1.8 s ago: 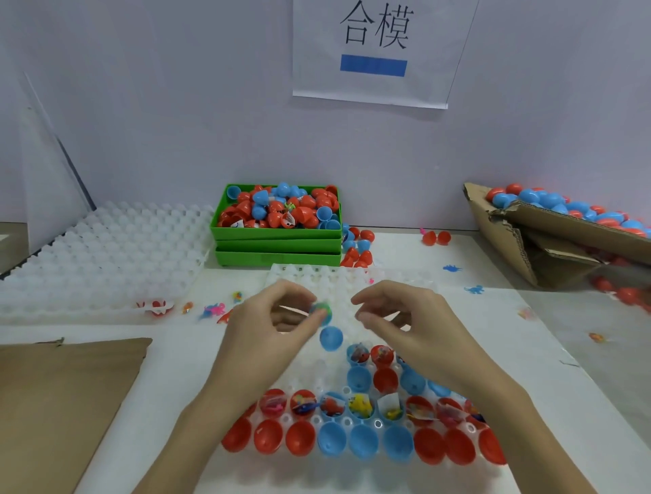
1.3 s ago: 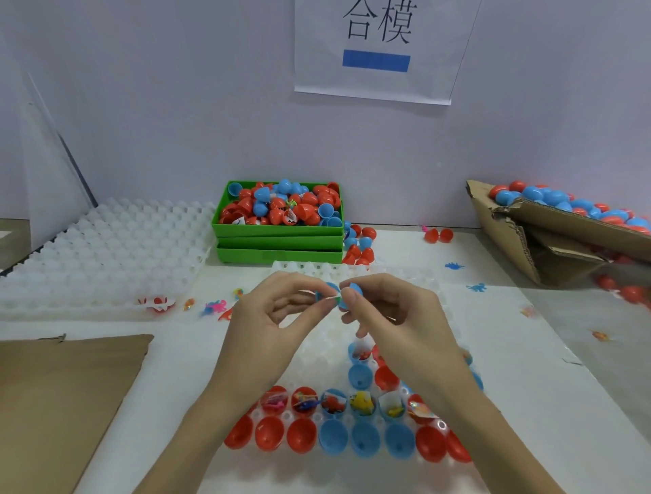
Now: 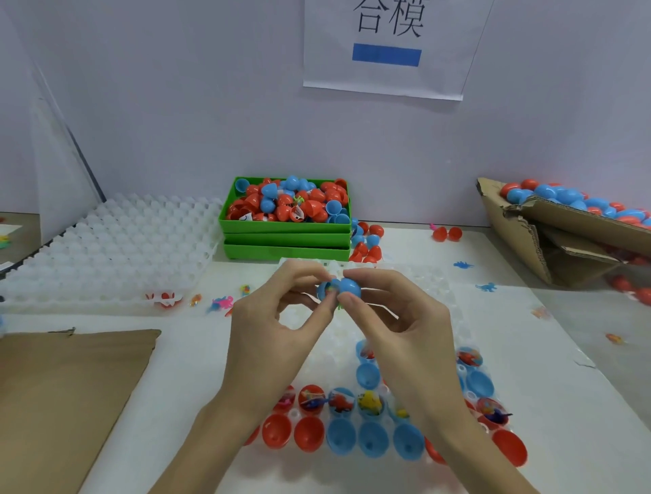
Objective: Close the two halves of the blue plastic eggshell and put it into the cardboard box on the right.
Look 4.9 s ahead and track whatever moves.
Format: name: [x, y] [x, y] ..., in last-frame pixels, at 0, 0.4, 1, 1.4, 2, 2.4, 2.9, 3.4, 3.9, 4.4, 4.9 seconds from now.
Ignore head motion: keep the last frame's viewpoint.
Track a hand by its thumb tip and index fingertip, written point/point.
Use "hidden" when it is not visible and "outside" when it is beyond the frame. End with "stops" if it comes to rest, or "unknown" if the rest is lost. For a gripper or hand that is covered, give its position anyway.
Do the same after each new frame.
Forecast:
left hand: [336, 295]/[333, 278] [342, 306]/[342, 280] [332, 299]/[336, 275] [333, 299]/[339, 277] [341, 303]/[346, 268] [340, 303]/[337, 264] [355, 310]/[337, 251] [342, 291]/[333, 250] [345, 294]/[339, 257] [344, 300]/[326, 254] [346, 300]/[337, 256]
right hand: [345, 297]/[346, 276] [360, 284]/[355, 276] [342, 298]/[349, 281] [347, 296]/[351, 276] [357, 288]/[358, 269] [352, 290]/[347, 275] [356, 282]/[348, 273] [349, 290]/[324, 269] [354, 287]/[318, 276] [353, 286]/[320, 275] [354, 293]/[322, 282]

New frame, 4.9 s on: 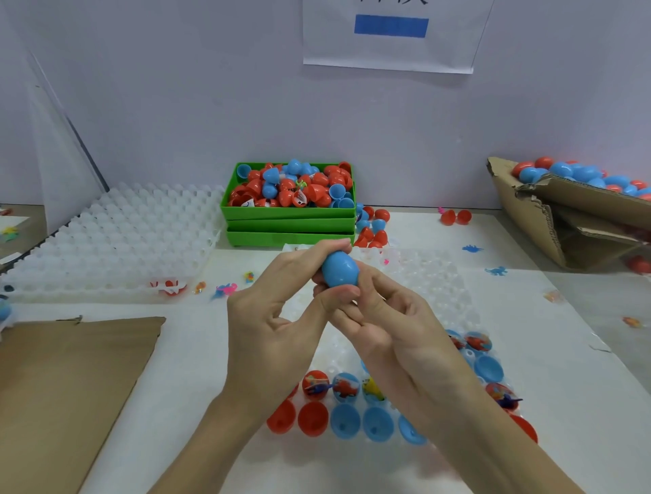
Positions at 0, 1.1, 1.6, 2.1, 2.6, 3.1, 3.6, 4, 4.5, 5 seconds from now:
blue plastic eggshell: [340, 270] [350, 267] [346, 278] [361, 269] [633, 147] hidden hidden hidden hidden hidden
blue plastic eggshell: [372, 351] [372, 351] [372, 351] [372, 351] [372, 351] [372, 351] [378, 344] [359, 294] [348, 280] [346, 283]
left hand: [348, 284]/[337, 239] [331, 267]/[350, 239] [327, 259]/[353, 268] [310, 251]/[338, 268] [281, 249]/[315, 275] [304, 260]/[329, 292] [389, 357]/[380, 359] [366, 314]/[352, 302] [351, 289]/[355, 273] [357, 295]/[348, 277]
right hand: [356, 276]/[323, 266] [352, 274]/[347, 254] [341, 294]/[354, 250] [350, 283]/[355, 251] [552, 133]/[521, 147] [409, 269]/[400, 271] [364, 323]/[363, 317] [366, 288]/[375, 279] [366, 285]/[361, 276] [359, 282]/[356, 275]

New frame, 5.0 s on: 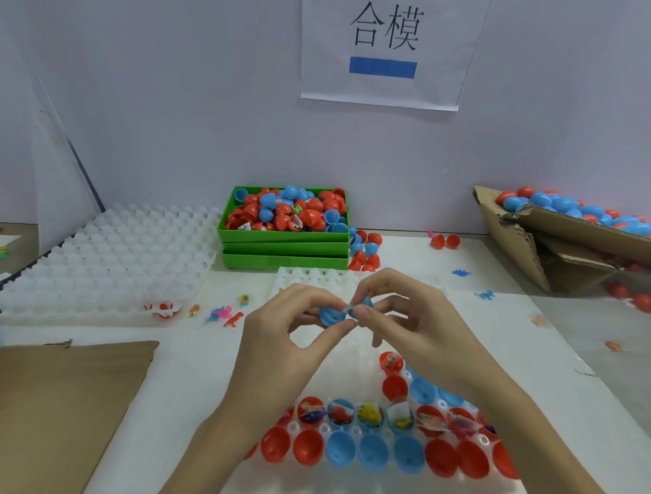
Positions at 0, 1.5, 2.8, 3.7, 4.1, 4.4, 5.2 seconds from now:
blue plastic eggshell: [344, 313] [342, 301] [343, 300] [340, 302] [340, 302] [343, 298] [332, 295]
left hand: [353, 321]/[344, 303] [342, 316]/[335, 277] [332, 303]/[341, 278] unknown
right hand: [354, 309]/[352, 302] [355, 296]/[347, 283] [346, 300]/[346, 282] [351, 294]/[342, 283] [357, 292]/[345, 283] [359, 289]/[348, 284] [338, 302]/[301, 305]

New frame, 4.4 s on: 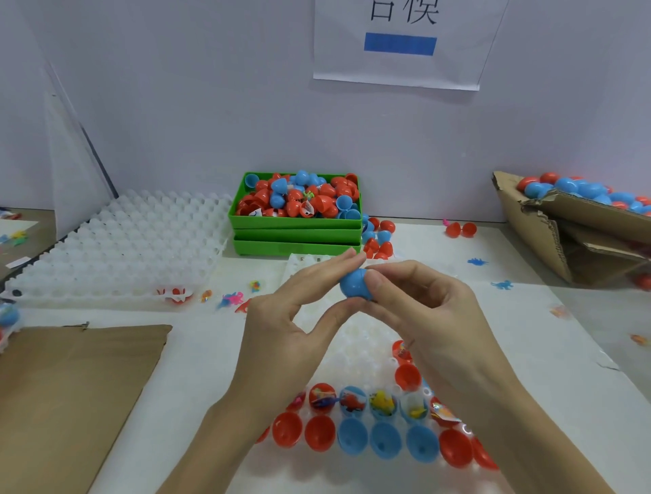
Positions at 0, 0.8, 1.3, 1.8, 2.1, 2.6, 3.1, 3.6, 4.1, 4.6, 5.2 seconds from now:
blue plastic eggshell: [357, 284] [346, 281] [374, 333] [343, 280] [348, 283] [344, 288] [344, 297] [348, 287] [346, 291] [345, 295] [344, 277]
left hand: [360, 303]/[357, 251] [367, 300]/[342, 258] [370, 315]/[382, 298] [357, 288]/[353, 256] [345, 285]/[346, 258] [351, 301]/[335, 269] [357, 310]/[334, 286] [355, 297]/[343, 262] [354, 305]/[340, 274] [353, 306]/[341, 282] [348, 294]/[341, 248]
right hand: [374, 275]/[362, 270] [352, 288]/[313, 290] [345, 311]/[333, 302] [351, 294]/[334, 283] [359, 292]/[343, 287] [365, 283]/[346, 277] [359, 286]/[342, 285] [362, 275]/[327, 283] [365, 274]/[330, 284] [362, 281]/[331, 289] [355, 284]/[322, 283]

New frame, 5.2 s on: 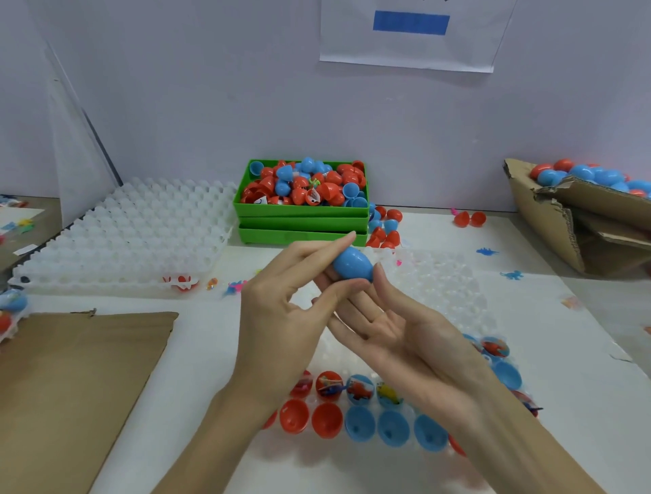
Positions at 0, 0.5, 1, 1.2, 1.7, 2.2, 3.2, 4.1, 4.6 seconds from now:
blue plastic eggshell: [352, 265] [358, 267] [369, 259] [366, 267] [363, 276] [367, 277] [358, 277] [356, 284] [359, 277]
left hand: [357, 281]/[350, 234] [353, 279]/[356, 240] [344, 261]/[363, 232] [356, 267]/[363, 237] [355, 282]/[356, 246] [346, 264]/[365, 254] [343, 262]/[373, 267] [347, 263]/[380, 274] [344, 258]/[379, 267]
right hand: [363, 272]/[330, 270] [368, 276]/[325, 274] [371, 269]/[368, 241] [356, 289]/[368, 242] [354, 299]/[368, 251] [354, 295]/[371, 257] [359, 297]/[366, 248] [362, 298]/[360, 256] [352, 294]/[365, 241]

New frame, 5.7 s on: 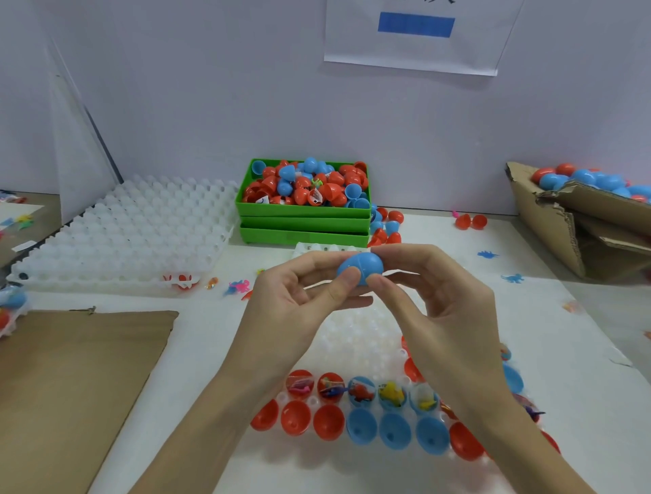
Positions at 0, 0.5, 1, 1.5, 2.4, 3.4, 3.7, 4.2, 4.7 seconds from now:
blue plastic eggshell: [361, 269] [370, 269] [368, 271] [366, 276] [352, 287] [360, 279] [362, 280] [352, 278] [366, 279]
left hand: [353, 270]/[361, 253] [355, 271]/[370, 262] [349, 259]/[380, 268] [349, 258]/[382, 270] [367, 288]/[367, 276] [366, 287]/[368, 265] [353, 270]/[364, 269] [355, 284]/[353, 263] [360, 286]/[361, 276]
right hand: [377, 277]/[376, 252] [380, 276]/[382, 255] [364, 287]/[381, 259] [359, 297]/[378, 257] [355, 305]/[368, 259] [362, 299]/[370, 259] [356, 297]/[371, 251] [366, 288]/[358, 255] [382, 273]/[374, 261]

